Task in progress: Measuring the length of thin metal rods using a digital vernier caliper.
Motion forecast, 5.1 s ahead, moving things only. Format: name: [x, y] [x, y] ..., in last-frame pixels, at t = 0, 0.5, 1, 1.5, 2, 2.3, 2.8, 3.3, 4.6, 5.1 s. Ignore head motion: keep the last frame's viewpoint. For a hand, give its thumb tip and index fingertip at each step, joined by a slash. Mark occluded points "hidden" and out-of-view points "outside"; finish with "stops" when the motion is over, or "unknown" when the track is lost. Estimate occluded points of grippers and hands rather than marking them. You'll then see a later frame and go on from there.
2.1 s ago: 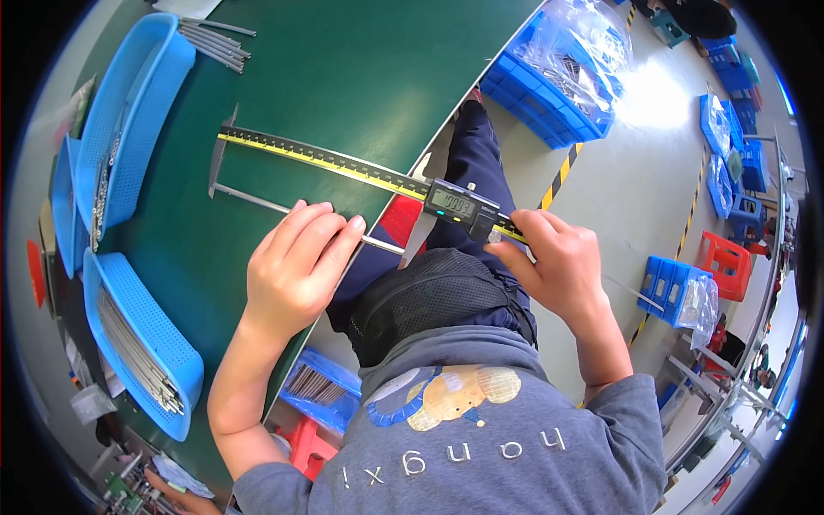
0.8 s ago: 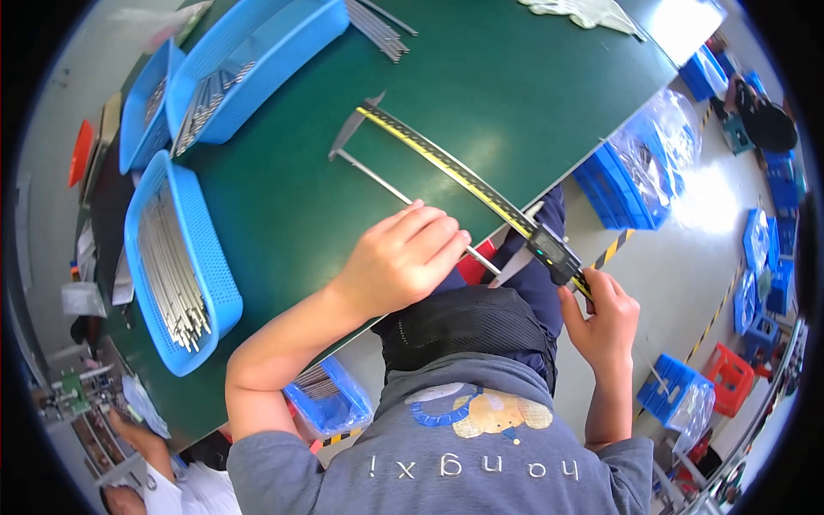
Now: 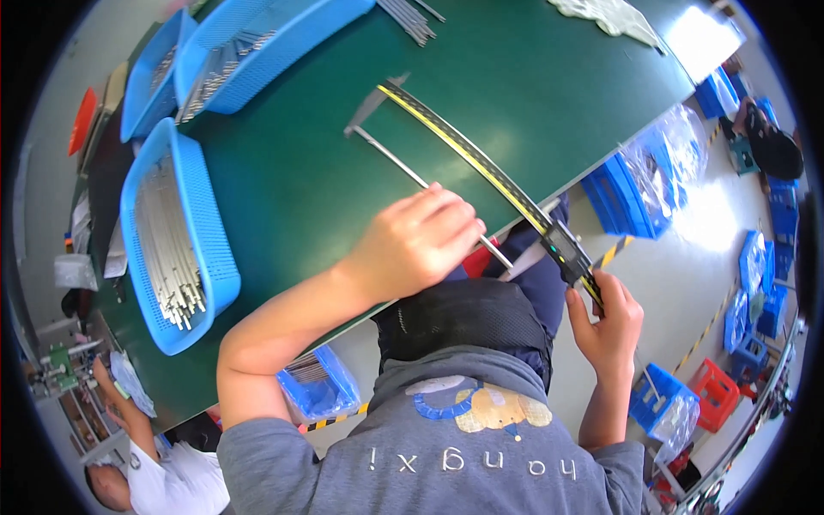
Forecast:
digital vernier caliper: [497, 178] [489, 188] [485, 189] [484, 188] [484, 190] [484, 189] [483, 189] [482, 191] [497, 164] [490, 178]
thin metal rod: [436, 194] [426, 197] [422, 196] [423, 194] [424, 194] [423, 196] [422, 196] [441, 223] hidden hidden
left hand: [457, 242]/[475, 227] [449, 236]/[469, 220] [438, 226]/[465, 208] [434, 225]/[464, 206] [436, 224]/[464, 205] [435, 223]/[465, 206] [443, 237]/[470, 217] [473, 273]/[486, 265] [169, 185]/[161, 180] [118, 172]/[115, 167]
right hand: [570, 293]/[591, 278] [557, 290]/[581, 283] [553, 292]/[577, 280] [549, 296]/[576, 276] [556, 292]/[576, 279] unknown

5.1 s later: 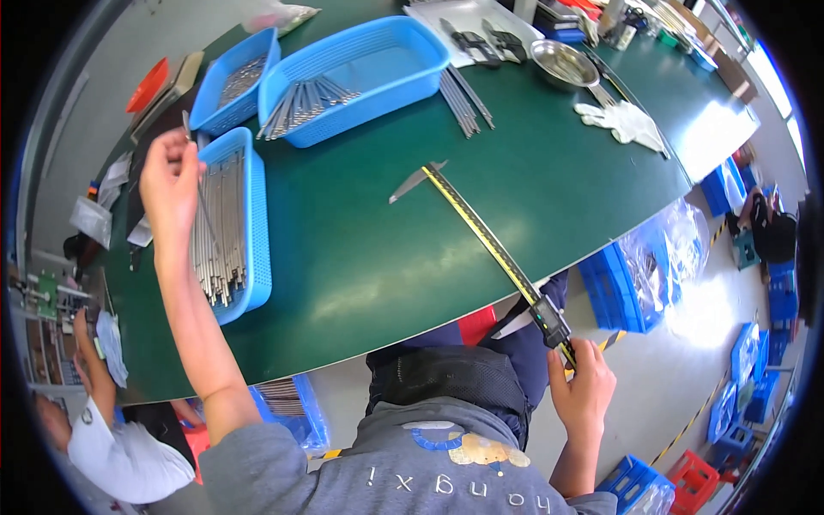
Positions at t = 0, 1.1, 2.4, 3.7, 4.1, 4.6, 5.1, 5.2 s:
thin metal rod: [200, 191] [451, 269] [445, 263] [388, 117] hidden hidden hidden hidden
thin metal rod: hidden hidden hidden hidden hidden hidden [225, 136] [379, 211]
left hand: [192, 145]/[190, 139] [477, 328]/[493, 316] [456, 305]/[474, 295] [365, 155]/[385, 142] [275, 104]/[284, 88] [216, 181]/[214, 164] [223, 129]/[227, 109] [371, 220]/[392, 205]

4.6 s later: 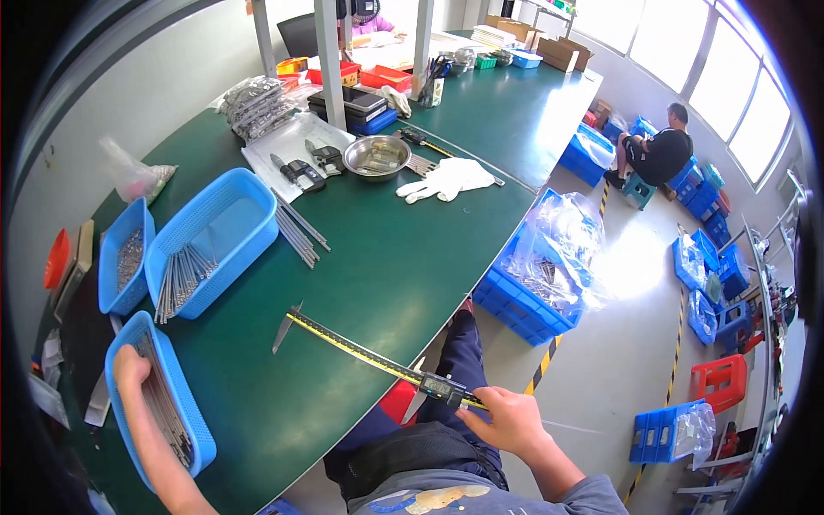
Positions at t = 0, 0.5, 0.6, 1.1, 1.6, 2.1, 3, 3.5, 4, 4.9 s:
digital vernier caliper: [384, 364] [382, 365] [387, 363] [404, 352] [405, 353] [389, 356] [386, 367] stops
thin metal rod: hidden [131, 337] [248, 372] [348, 390] [349, 387] [341, 383] [337, 386] stops
left hand: [140, 362]/[133, 347] [128, 331]/[125, 314] [248, 378]/[252, 366] [400, 427]/[398, 419] [397, 424]/[402, 416] [381, 416]/[386, 406] [370, 412]/[384, 395] stops
right hand: [457, 414]/[475, 399] [461, 417]/[478, 401] [465, 417]/[480, 401] [482, 410]/[495, 391] [484, 412]/[497, 394] [473, 414]/[488, 397] [461, 424]/[481, 406] [459, 429]/[478, 403] [466, 421]/[480, 405] [461, 427]/[479, 404]

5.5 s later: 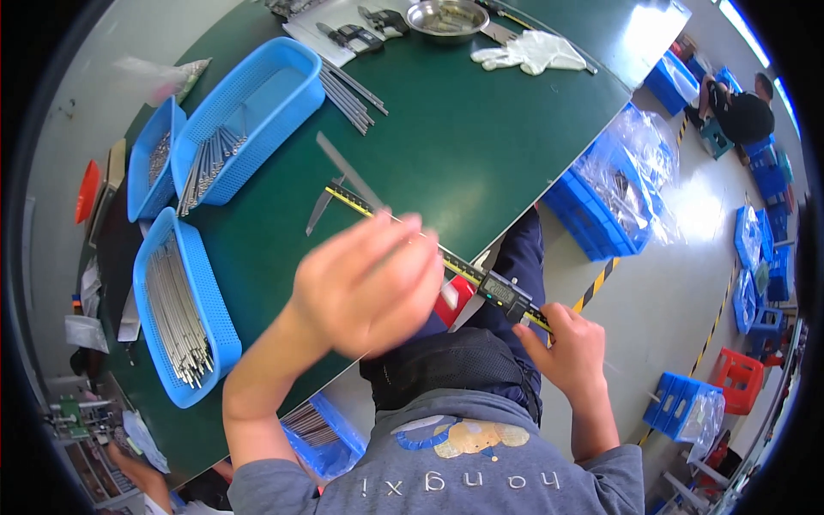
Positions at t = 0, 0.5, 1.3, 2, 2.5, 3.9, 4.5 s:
digital vernier caliper: [444, 257] [443, 249] [459, 225] [445, 242] [445, 242] [440, 248] [441, 251]
thin metal rod: [376, 205] [372, 76] hidden hidden hidden hidden hidden
thin metal rod: hidden hidden hidden [137, 261] [386, 287] [378, 271] [379, 272]
left hand: [425, 271]/[429, 258] [387, 100]/[395, 90] [186, 247]/[182, 250] [117, 238]/[112, 226] [416, 320]/[423, 314] [404, 306]/[421, 290] [404, 305]/[419, 286]
right hand: [518, 328]/[545, 323] [517, 324]/[543, 315] [547, 305]/[562, 295] [527, 321]/[544, 302] [529, 325]/[545, 305] [522, 331]/[540, 310] [523, 334]/[540, 314]

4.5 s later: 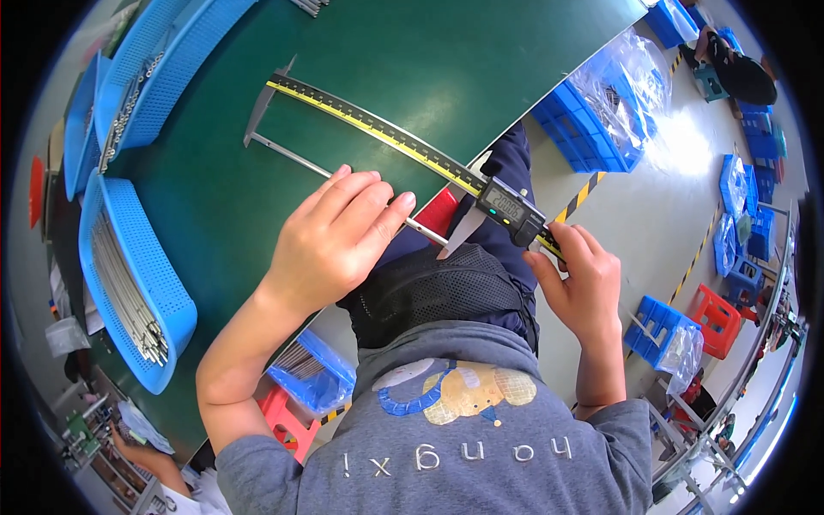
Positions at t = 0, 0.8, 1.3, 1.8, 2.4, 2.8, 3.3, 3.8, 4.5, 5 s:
digital vernier caliper: [424, 153] [420, 161] [421, 160] [412, 155] [423, 140] [432, 135] [428, 140] [433, 146] [439, 147] [425, 151]
thin metal rod: [348, 184] [345, 188] [346, 189] [340, 189] [98, 132] hidden hidden hidden hidden hidden
thin metal rod: hidden hidden hidden hidden hidden hidden [111, 240] [366, 209] [361, 192] [352, 186]
left hand: [383, 223]/[401, 198] [361, 211]/[392, 186] [369, 214]/[389, 197] [379, 227]/[388, 212] [96, 115]/[89, 108] [113, 209]/[109, 217] [99, 222]/[101, 224] [399, 251]/[412, 240] [394, 231]/[401, 215] [369, 216]/[382, 196]
right hand: [527, 254]/[547, 231] [508, 264]/[538, 229] [511, 256]/[540, 232] [515, 251]/[542, 229] [528, 239]/[550, 221] [536, 235]/[555, 215] [535, 236]/[555, 216] [532, 242]/[554, 221] [536, 246]/[559, 225] [527, 250]/[550, 229]

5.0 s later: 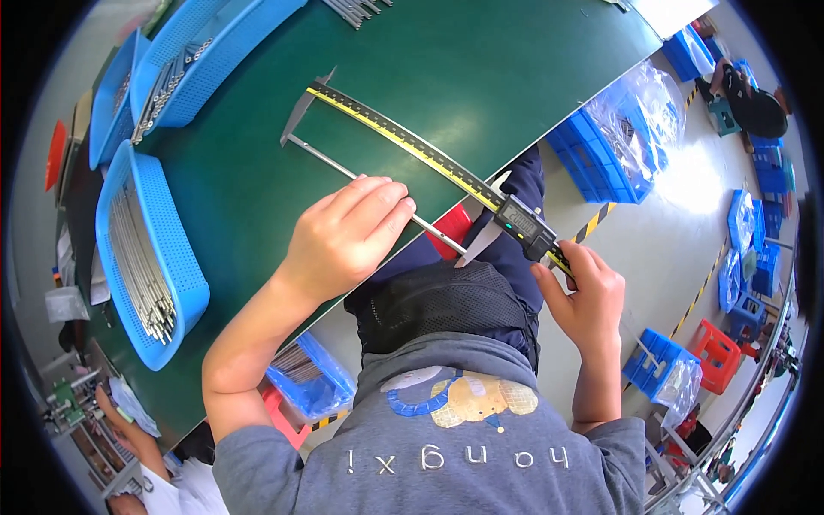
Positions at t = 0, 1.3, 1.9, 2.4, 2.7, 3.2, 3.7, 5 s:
digital vernier caliper: [447, 167] [444, 173] [458, 161] [463, 150] [466, 150] [455, 163] stops
thin metal rod: [377, 192] [375, 191] [170, 100] hidden hidden hidden hidden hidden
thin metal rod: hidden hidden hidden hidden hidden [86, 169] [381, 205] [381, 192]
left hand: [390, 222]/[405, 204] [399, 229]/[419, 202] [174, 143]/[164, 134] [123, 157]/[122, 142] [149, 195]/[142, 194] [85, 159]/[80, 148] [429, 253]/[442, 233] [412, 236]/[422, 221]
right hand: [535, 268]/[558, 250] [521, 272]/[551, 253] [544, 266]/[563, 249] [551, 254]/[570, 238] [554, 253]/[575, 237] [547, 260]/[564, 240] [550, 263]/[566, 243] [543, 269]/[563, 248]

